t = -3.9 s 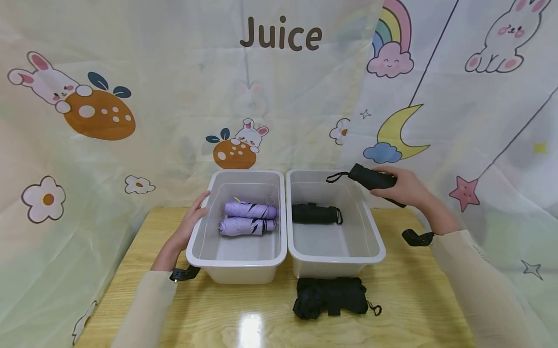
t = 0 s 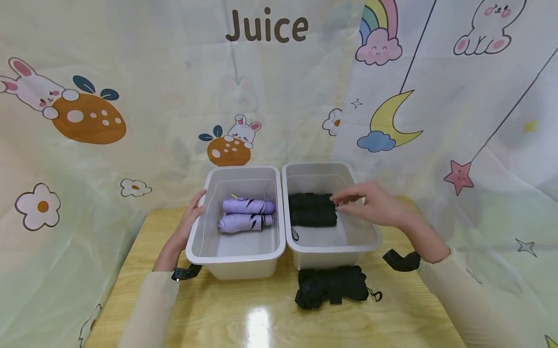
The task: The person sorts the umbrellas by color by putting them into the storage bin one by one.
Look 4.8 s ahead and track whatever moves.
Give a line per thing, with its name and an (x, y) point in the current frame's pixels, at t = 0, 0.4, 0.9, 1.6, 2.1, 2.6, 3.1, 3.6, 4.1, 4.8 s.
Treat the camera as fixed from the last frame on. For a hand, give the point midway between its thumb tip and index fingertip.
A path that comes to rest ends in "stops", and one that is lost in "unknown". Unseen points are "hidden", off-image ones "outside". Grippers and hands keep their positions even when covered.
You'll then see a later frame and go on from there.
bulky black folded umbrella: (332, 286) (332, 286) (331, 286) (324, 300) (316, 290) (324, 268) (328, 208) (320, 183) (320, 187) (316, 196)
right hand: (337, 207) (338, 261) (318, 303) (315, 298) (306, 288) (313, 267) (320, 206) (314, 180) (313, 185) (309, 193)

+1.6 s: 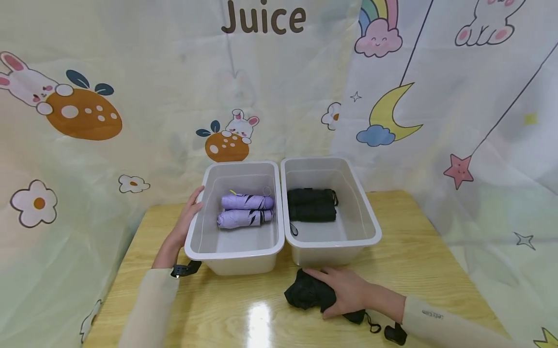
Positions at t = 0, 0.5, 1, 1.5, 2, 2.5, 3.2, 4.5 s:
bulky black folded umbrella: (323, 295) (315, 285) (323, 263) (327, 204) (319, 179) (319, 182) (315, 191) (314, 203)
right hand: (314, 294) (305, 283) (311, 262) (319, 202) (312, 175) (312, 180) (308, 189) (308, 197)

